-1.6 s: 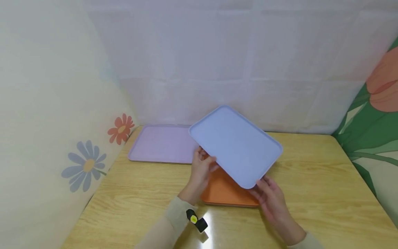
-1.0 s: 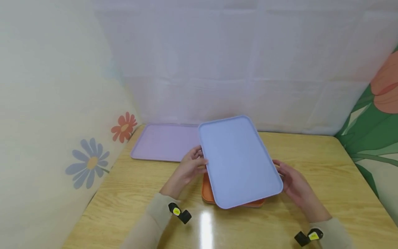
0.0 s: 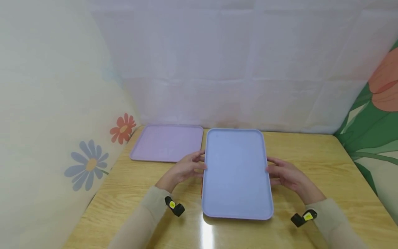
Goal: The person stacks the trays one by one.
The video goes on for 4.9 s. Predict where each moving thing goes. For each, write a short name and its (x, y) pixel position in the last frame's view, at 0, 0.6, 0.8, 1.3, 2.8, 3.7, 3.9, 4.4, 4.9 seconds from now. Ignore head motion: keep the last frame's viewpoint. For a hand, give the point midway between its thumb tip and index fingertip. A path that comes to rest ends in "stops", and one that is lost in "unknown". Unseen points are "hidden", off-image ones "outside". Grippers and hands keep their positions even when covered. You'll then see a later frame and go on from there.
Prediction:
light blue plastic tray: (236, 171) (236, 167) (235, 165) (234, 162) (232, 165) stops
left hand: (194, 158) (193, 153) (193, 152) (193, 149) (193, 152) (181, 148) (169, 145) (142, 141) (134, 140)
right hand: (251, 162) (249, 157) (248, 155) (246, 153) (244, 158) stops

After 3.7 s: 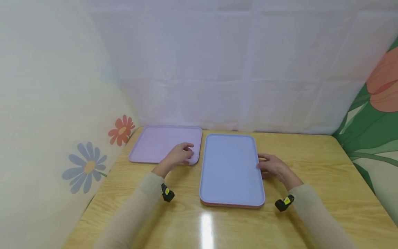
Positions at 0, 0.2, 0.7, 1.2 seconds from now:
left hand: (181, 149) (168, 146) (141, 143) (132, 142)

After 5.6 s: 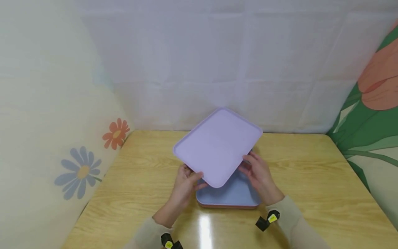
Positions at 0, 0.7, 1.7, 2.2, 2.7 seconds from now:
lavender plastic tray: (218, 146) (227, 164) (228, 163) (228, 166) (228, 168)
left hand: (185, 167) (183, 156) (188, 156) (189, 158) (189, 159)
right hand: (231, 152) (243, 156) (240, 154) (239, 156) (240, 158)

